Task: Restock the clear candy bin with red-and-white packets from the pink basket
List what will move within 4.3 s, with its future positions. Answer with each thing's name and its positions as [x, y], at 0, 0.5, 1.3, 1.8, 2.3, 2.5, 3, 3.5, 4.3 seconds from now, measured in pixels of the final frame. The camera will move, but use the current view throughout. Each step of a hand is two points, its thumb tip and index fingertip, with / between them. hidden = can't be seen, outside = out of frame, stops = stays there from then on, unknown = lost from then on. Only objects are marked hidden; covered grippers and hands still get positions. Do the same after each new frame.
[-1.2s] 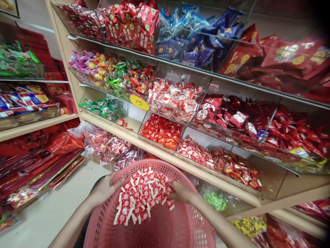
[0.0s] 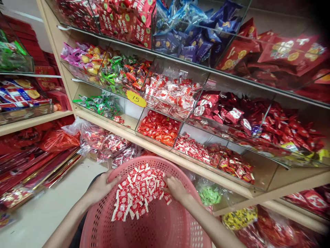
pink plastic basket: [145, 214] [146, 215] [146, 216] [146, 218] [144, 216] [144, 212] [146, 205] [146, 200] [148, 194]
handful of red-and-white candy packets: hidden hidden hidden [157, 204] [158, 198] [159, 195] [184, 143] [185, 146] [184, 142]
right hand: [164, 189]/[164, 184] [164, 189]/[165, 185] [159, 209]/[160, 204] [159, 215]/[156, 202] unknown

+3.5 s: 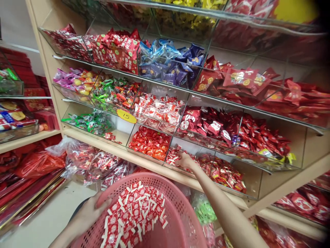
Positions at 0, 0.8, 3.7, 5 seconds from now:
pink plastic basket: [139, 226] [141, 218] [139, 224] outside
handful of red-and-white candy packets: [177, 159] [177, 155] [175, 150] hidden
left hand: [112, 197]/[111, 193] [109, 198]/[109, 192] [108, 199]/[108, 197] [110, 204]/[108, 201]
right hand: [176, 163]/[177, 159] [175, 157]/[177, 160] [168, 151]/[172, 150] [161, 222]/[159, 226]

